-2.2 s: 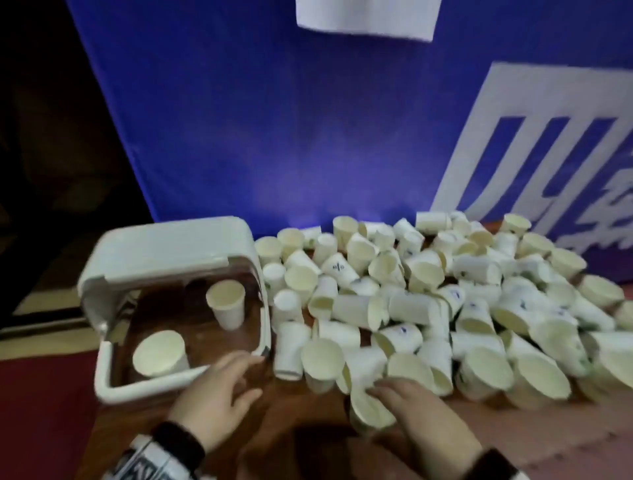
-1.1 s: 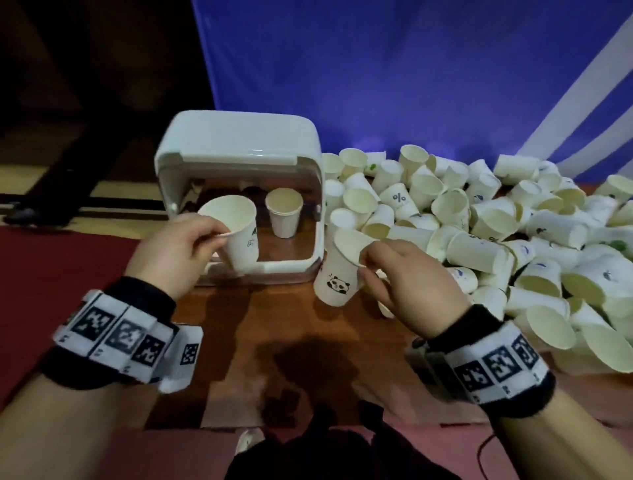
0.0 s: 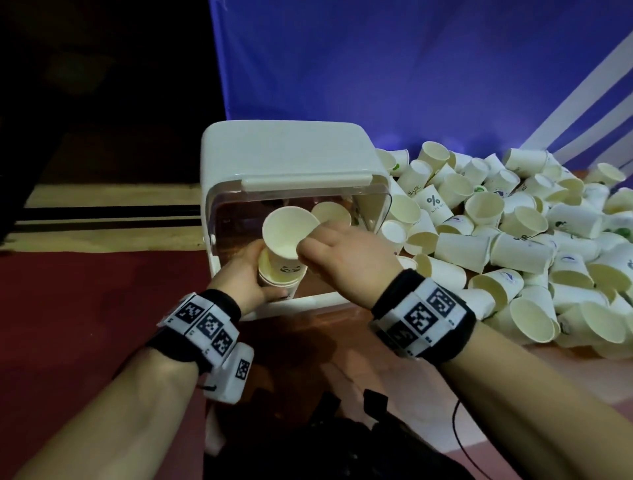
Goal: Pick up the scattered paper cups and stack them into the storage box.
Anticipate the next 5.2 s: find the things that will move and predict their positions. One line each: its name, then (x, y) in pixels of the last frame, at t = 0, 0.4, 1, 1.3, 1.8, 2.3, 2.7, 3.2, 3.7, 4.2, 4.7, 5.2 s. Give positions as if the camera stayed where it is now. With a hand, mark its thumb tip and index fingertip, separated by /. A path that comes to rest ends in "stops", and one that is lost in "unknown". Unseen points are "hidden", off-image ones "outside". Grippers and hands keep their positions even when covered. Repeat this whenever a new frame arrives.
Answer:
tall stack of paper cups: (281, 281) (280, 279) (280, 273) (280, 273) (280, 273) (280, 273) (284, 280) (285, 285) (299, 272) stops
paper cup with panda print: (290, 240) (280, 264) hidden hidden hidden hidden hidden hidden hidden hidden hidden hidden
white paper cup: (461, 306) (461, 306) (461, 306) (464, 306) (375, 259) (274, 238) (283, 262) hidden hidden hidden hidden hidden
white paper cup: hidden hidden (518, 324) (515, 325) (472, 286) (366, 257) (363, 252) (287, 251) hidden hidden hidden hidden
white paper cup: (398, 283) (398, 283) (398, 283) (398, 283) (398, 283) (398, 283) (398, 283) (398, 283) (398, 283) (403, 284) (425, 243) (303, 233)
paper cup with dark print: (463, 250) (463, 250) (463, 250) (463, 250) (463, 250) (463, 250) (463, 250) (463, 250) (463, 250) (459, 248) (472, 211) (374, 219)
left hand: (295, 296)/(276, 243) (298, 296)/(278, 245) (463, 325)/(446, 307) (473, 318)/(457, 311) (384, 277)/(380, 271) (271, 254)/(272, 251) (283, 276)/(284, 274) (304, 292)/(276, 240) (323, 278)/(313, 232) (405, 261)/(401, 248) (415, 243)/(410, 240) (291, 254)/(293, 253)
right hand: (315, 270)/(311, 259) (302, 281)/(290, 272) (527, 336)/(526, 316) (536, 332)/(527, 327) (509, 309)/(501, 301) (391, 273)/(385, 274) (384, 268)/(380, 268) (326, 290)/(310, 279) (383, 250)/(374, 240) (474, 252)/(480, 258) (501, 219)/(497, 219) (399, 233)/(398, 231)

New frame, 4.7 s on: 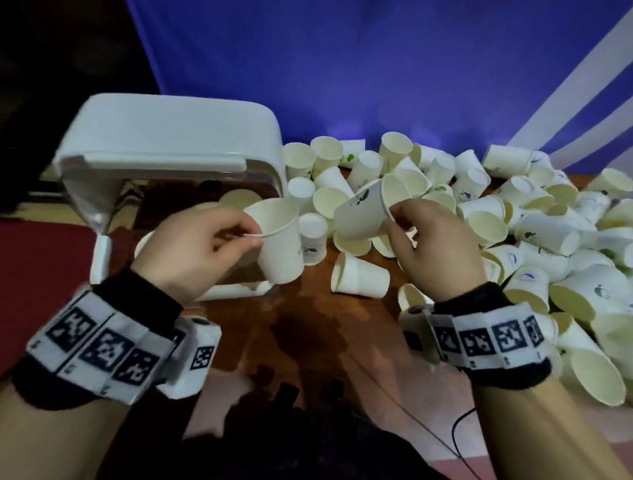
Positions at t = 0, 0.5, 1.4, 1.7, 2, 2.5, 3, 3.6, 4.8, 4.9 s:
tall stack of paper cups: (146, 245) (146, 245) (185, 267) (193, 264) (213, 259) (229, 250) (229, 250) (229, 250) (246, 254) (243, 254)
white paper cup: (278, 240) (147, 217) (170, 257) hidden hidden hidden hidden hidden hidden hidden
paper cup with dark print: (368, 209) (226, 208) (167, 229) (177, 247) hidden hidden hidden hidden hidden hidden
paper cup with percent sign: (360, 276) (360, 276) (360, 276) (360, 276) (361, 277) (364, 279) (369, 265) (204, 319) (228, 335) (228, 335)
white paper cup: (428, 299) (428, 299) (428, 299) (428, 299) (426, 298) (424, 298) (418, 279) (316, 296) (309, 282) (310, 281)
left hand: (265, 238)/(263, 234) (132, 238)/(140, 237) (182, 279)/(161, 216) (180, 282)/(169, 226) (203, 269)/(195, 221) (352, 279)/(341, 259) (356, 268)/(353, 263) (186, 340)/(191, 339) (249, 273)/(239, 234) (245, 273)/(238, 230)
right hand: (386, 220)/(387, 220) (229, 224)/(240, 223) (194, 260)/(176, 251) (191, 269)/(179, 269) (295, 275)/(286, 270) (421, 297)/(412, 293) (420, 273)/(408, 271) (326, 303)/(328, 296) (304, 293)/(304, 292) (308, 291)/(305, 290)

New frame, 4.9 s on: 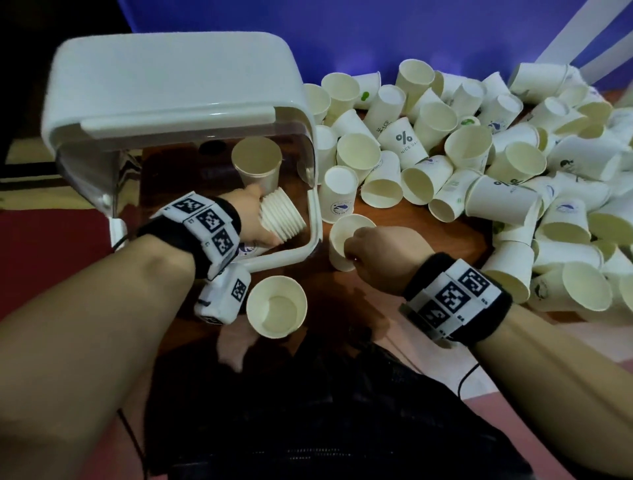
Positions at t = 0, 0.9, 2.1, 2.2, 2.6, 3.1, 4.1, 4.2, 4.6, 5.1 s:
tall stack of paper cups: (271, 220) (184, 241) (156, 251) (156, 251) (156, 251) (156, 251) (170, 238) (170, 239) (164, 237) (169, 237)
paper cup with percent sign: (277, 307) (277, 307) (285, 298) (287, 297) (259, 252) (129, 217) (150, 222) hidden hidden hidden
white paper cup: (350, 240) (130, 230) hidden hidden hidden hidden hidden hidden hidden hidden
paper cup with blue logo: (337, 193) (337, 193) (333, 201) (334, 202) (361, 192) (312, 166) (165, 186) (165, 196) (146, 222) hidden
left hand: (279, 241)/(260, 194) (192, 270)/(158, 198) (281, 308)/(282, 297) (281, 306)/(282, 297) (246, 272)/(249, 263) (109, 234)/(122, 221) (179, 263)/(138, 194) (179, 263)/(139, 196) (159, 259)/(119, 183) (360, 181)/(363, 149)
right hand: (352, 252)/(346, 251) (198, 228)/(186, 224) (334, 198)/(325, 176) (335, 195)/(325, 174) (369, 207)/(369, 159) (281, 223)/(308, 161) (146, 231)/(166, 168) (148, 241)/(169, 177) (272, 229)/(272, 208) (387, 184)/(393, 171)

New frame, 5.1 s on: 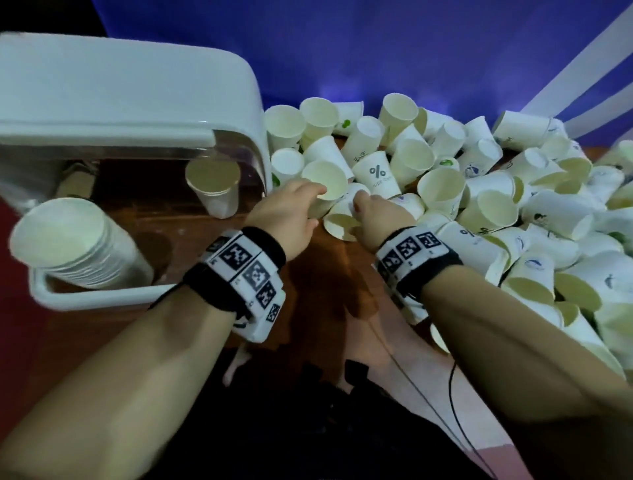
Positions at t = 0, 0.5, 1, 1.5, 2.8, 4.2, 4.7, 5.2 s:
white paper cup: (324, 186) (324, 194) (130, 159) (69, 215) hidden hidden hidden hidden
white paper cup: (345, 214) (377, 206) (240, 192) (90, 185) hidden hidden hidden hidden
paper cup with blue logo: (405, 207) (405, 207) (405, 207) (405, 207) (405, 207) (267, 193) (5, 203) (83, 218)
paper cup with dark lettering: hidden hidden hidden hidden hidden (381, 257) (171, 245) (18, 174)
left hand: (315, 215)/(324, 182) (321, 192)/(320, 190) (14, 182)/(71, 170) (8, 245)/(30, 237) (181, 282)/(197, 258) (226, 197)/(230, 193) outside (60, 271)/(18, 187)
right hand: (351, 219)/(359, 206) (398, 186)/(395, 181) (303, 165)/(290, 159) (174, 146)/(158, 139) (321, 267)/(328, 259) (413, 228)/(407, 220) (194, 208)/(193, 206) (52, 118)/(46, 126)

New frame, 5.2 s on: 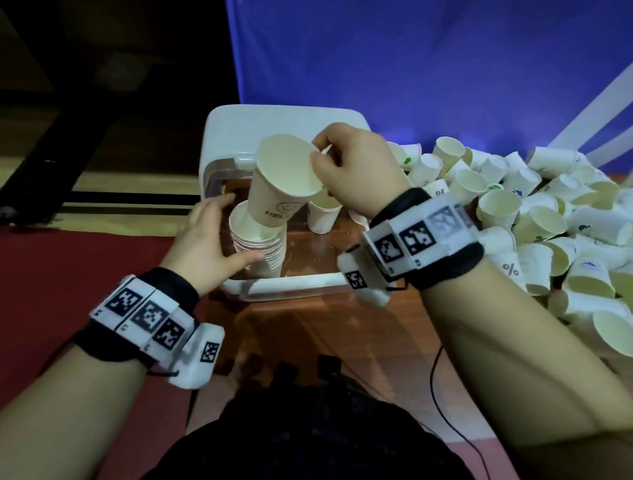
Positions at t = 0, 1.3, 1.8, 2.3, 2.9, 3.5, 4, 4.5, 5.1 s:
tall stack of paper cups: (260, 243) hidden hidden (324, 261) (267, 246) (260, 241) (261, 239) (258, 214) (251, 198)
paper cup with percent sign: (506, 271) (518, 277) (530, 270) (365, 192) (265, 217) hidden hidden hidden hidden
paper cup with blue logo: hidden (601, 336) (609, 296) (457, 223) (353, 183) (253, 206) hidden hidden hidden
left hand: (261, 254)/(235, 198) (511, 266)/(497, 240) (520, 250)/(511, 247) (333, 190)/(339, 186) (259, 231)/(263, 225) (271, 253)/(241, 207) (262, 263)/(231, 217) (259, 229)/(237, 203) (255, 221)/(229, 198)
right hand: (314, 147)/(309, 151) (601, 328)/(600, 333) (614, 289)/(616, 292) (468, 222)/(467, 220) (361, 177)/(363, 175) (280, 215)/(258, 212) (297, 241)/(295, 209) (268, 230)/(271, 213) (270, 207)/(272, 195)

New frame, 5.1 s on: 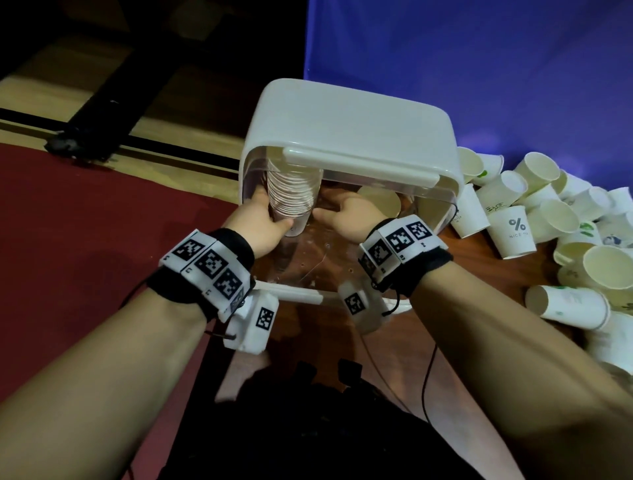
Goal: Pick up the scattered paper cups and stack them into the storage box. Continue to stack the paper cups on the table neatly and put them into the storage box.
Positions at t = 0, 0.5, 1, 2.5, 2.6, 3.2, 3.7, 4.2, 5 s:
short stack of paper cups: (380, 203) (373, 212) (366, 221) (348, 265) (348, 265) (348, 265) (348, 265) (352, 274) (360, 276)
paper cup with green leaves: hidden hidden hidden hidden hidden (490, 267) (374, 246) (361, 266) hidden
paper cup with black print: (469, 211) (469, 211) (469, 211) (463, 216) (471, 210) (534, 231) (472, 227) (392, 226) (369, 265)
left hand: (292, 219)/(270, 186) (352, 220)/(339, 195) (363, 227)/(359, 223) (450, 216)/(437, 205) (453, 220)/(440, 212) (460, 302)/(440, 224) (369, 275)/(355, 220) (360, 288)/(349, 231) (370, 292)/(357, 218)
right hand: (313, 208)/(318, 191) (386, 216)/(389, 209) (386, 226)/(382, 214) (475, 192)/(466, 189) (487, 194)/(477, 189) (572, 221)/(566, 228) (519, 239)/(510, 240) (402, 262)/(401, 259) (400, 284)/(386, 262)

